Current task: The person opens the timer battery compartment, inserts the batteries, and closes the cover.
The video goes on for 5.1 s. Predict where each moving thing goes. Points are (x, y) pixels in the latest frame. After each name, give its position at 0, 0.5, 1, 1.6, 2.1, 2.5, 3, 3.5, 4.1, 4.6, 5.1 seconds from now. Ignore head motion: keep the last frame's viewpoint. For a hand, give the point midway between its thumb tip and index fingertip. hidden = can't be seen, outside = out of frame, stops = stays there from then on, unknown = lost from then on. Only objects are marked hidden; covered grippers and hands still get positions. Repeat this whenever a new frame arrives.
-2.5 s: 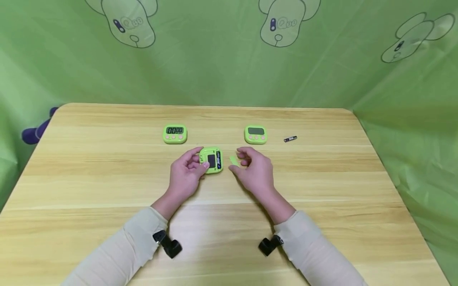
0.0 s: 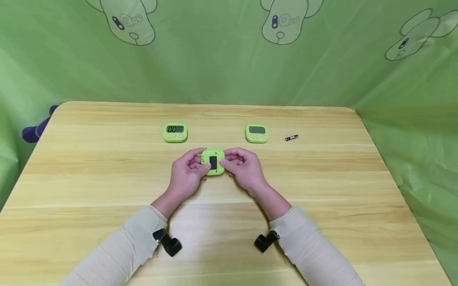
green digital timer: (213, 162) (211, 158) (212, 152) (216, 137) (217, 133) stops
green digital timer: (256, 133) (256, 133) (256, 133) (256, 133) (256, 133) (256, 133) (256, 133) (256, 133) (258, 133) (256, 136) (254, 149)
left hand: (220, 157) (215, 152) (215, 152) (219, 136) (219, 133) (220, 132) (216, 140) (242, 155) (261, 134) (259, 136) (259, 148)
right hand: (233, 158) (228, 159) (233, 154) (234, 140) (235, 135) (236, 134) (240, 147) (265, 152) (277, 134) (275, 139) (270, 156)

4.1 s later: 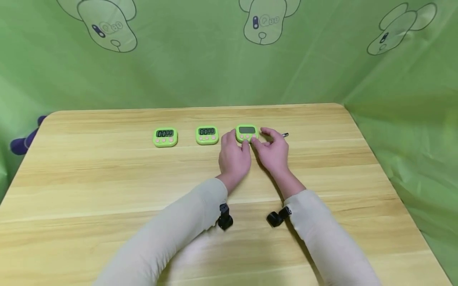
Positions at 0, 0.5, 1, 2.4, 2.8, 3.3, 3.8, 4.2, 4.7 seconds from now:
green digital timer: (248, 133) (247, 137) (244, 149) (240, 165) stops
left hand: (251, 134) (249, 136) (249, 148) (247, 159) (246, 159) stops
right hand: (267, 133) (265, 138) (260, 156) (256, 161) (256, 160) (259, 160) (254, 159) (256, 158) (264, 158)

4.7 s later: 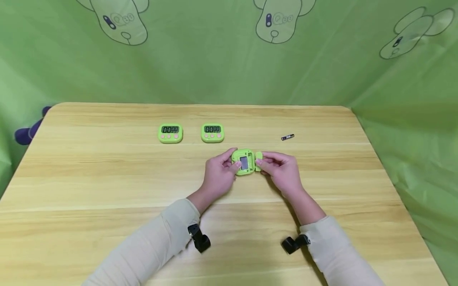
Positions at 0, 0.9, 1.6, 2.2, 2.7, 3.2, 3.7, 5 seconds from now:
green battery cover: (258, 160) (268, 161) stops
black AAA battery: (288, 137) (288, 137) (289, 136) (287, 141) (276, 154) (259, 164) (253, 164) (254, 165)
right hand: (269, 158) (291, 149) (298, 136) (295, 140) (286, 155) (269, 165) (265, 168) (265, 166)

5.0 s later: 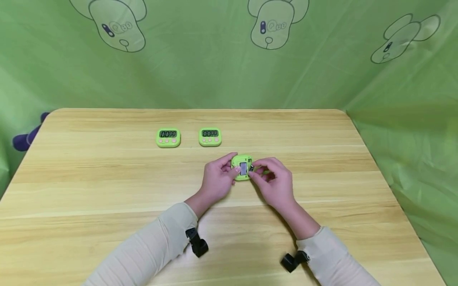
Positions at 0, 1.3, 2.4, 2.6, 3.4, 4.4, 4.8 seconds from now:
right hand: (262, 169) (267, 168) (262, 172) (262, 169) (261, 165) (274, 165) (272, 164)

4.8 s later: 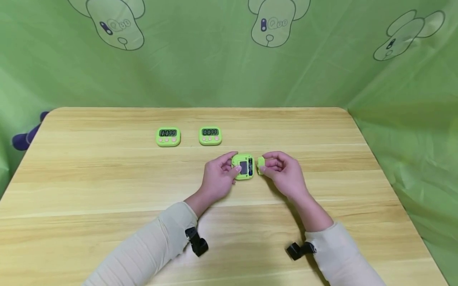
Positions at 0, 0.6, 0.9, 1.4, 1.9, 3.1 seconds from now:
green digital timer: (243, 167) (243, 166) (243, 166) (243, 167) (242, 167) (245, 157)
green battery cover: (260, 164) (253, 165) (251, 166) (251, 167) (250, 167) hidden
right hand: (272, 163) (265, 166) (264, 167) (264, 165) (263, 164) (266, 152)

